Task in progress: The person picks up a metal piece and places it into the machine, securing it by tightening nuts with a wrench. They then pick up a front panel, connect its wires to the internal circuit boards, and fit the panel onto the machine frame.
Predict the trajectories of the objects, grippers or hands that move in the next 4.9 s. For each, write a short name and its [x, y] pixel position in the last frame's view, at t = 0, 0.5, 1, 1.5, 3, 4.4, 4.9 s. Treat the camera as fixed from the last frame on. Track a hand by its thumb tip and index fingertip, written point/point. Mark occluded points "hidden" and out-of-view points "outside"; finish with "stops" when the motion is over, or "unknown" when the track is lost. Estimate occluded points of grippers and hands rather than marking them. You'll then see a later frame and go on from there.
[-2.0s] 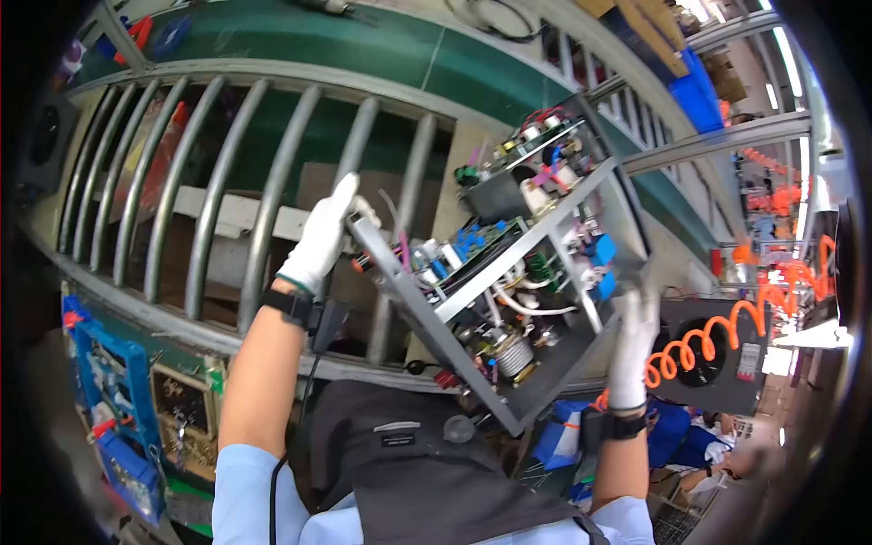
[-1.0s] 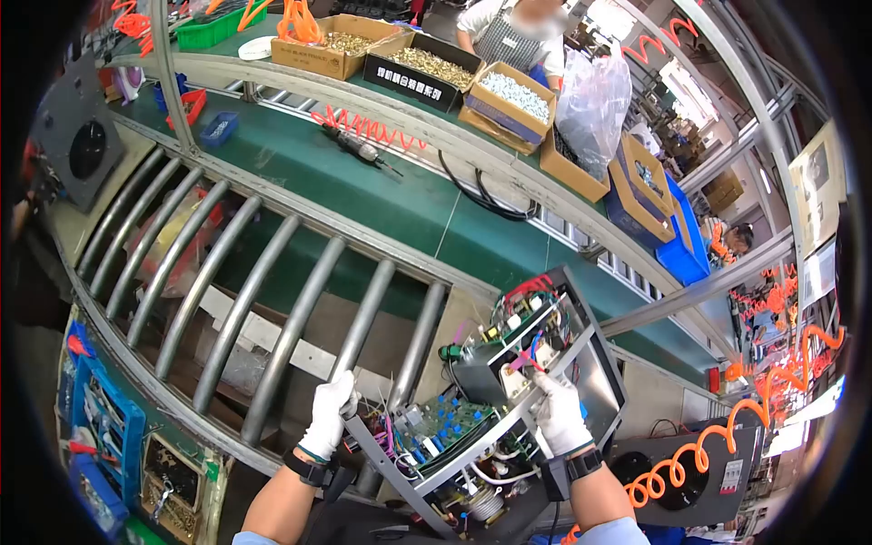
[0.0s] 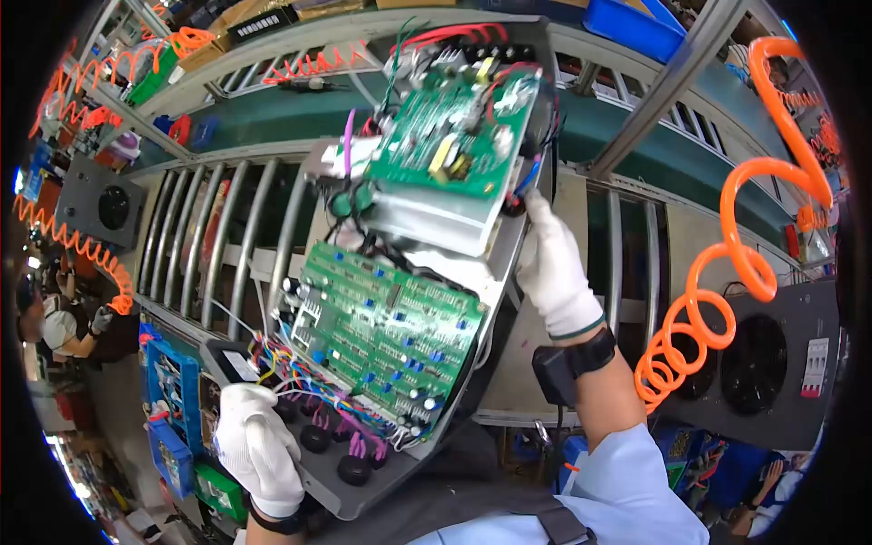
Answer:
grey open-frame welding machine: [402, 279] [454, 288] [407, 358] [418, 359] stops
left hand: [255, 417]/[275, 422] [412, 454]/[419, 451] [238, 389]/[273, 342] [243, 427]/[238, 399] [415, 403]/[432, 399] [397, 412]/[403, 404] [415, 419]/[421, 409]
right hand: [532, 192]/[505, 193] [595, 259]/[581, 248] [483, 481]/[481, 459] [481, 507]/[511, 482] [414, 413]/[437, 398] [477, 404]/[461, 396] [510, 415]/[505, 400]

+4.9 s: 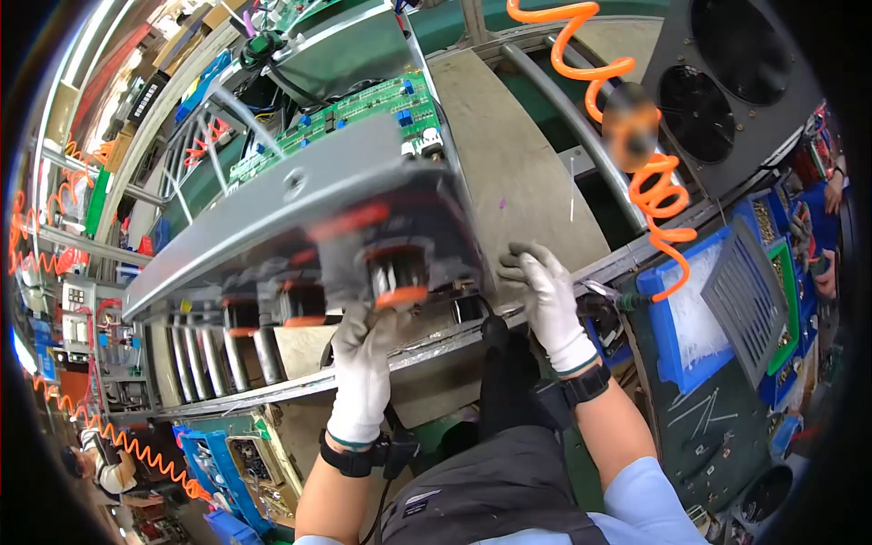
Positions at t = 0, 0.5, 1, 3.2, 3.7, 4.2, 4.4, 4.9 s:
left hand: [386, 315]/[390, 300] [401, 333]/[398, 298] [385, 291]/[367, 275] [345, 310]/[337, 289] [359, 299]/[341, 285] [339, 317]/[328, 305] [321, 306]/[313, 292] [386, 442]/[377, 426]
right hand: [526, 259]/[512, 251] [677, 477]/[669, 459] [619, 419]/[608, 395] [420, 261]/[405, 264] [548, 266]/[542, 258] [429, 370]/[474, 277] [415, 376]/[456, 280] [445, 346]/[452, 276]

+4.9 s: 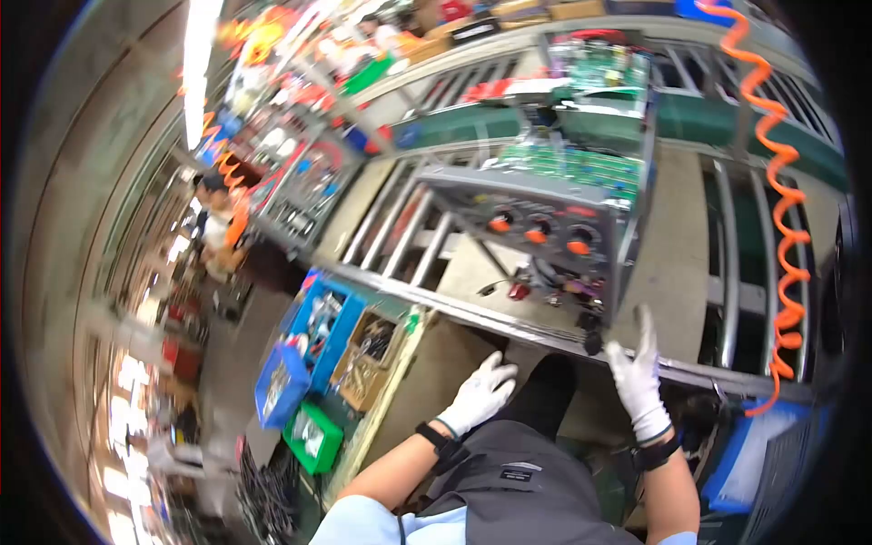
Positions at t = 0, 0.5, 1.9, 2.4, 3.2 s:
silver open-end wrench: hidden [323, 364] [352, 402] [364, 412] [515, 459]
left hand: [506, 386]/[509, 372] [332, 388]/[332, 381] [390, 416]/[393, 410] [402, 424]/[405, 413] [427, 333]/[434, 309]
right hand: [610, 345]/[643, 306] [615, 268]/[650, 241] [399, 416]/[411, 390] [428, 448]/[434, 454] [546, 491]/[540, 490]

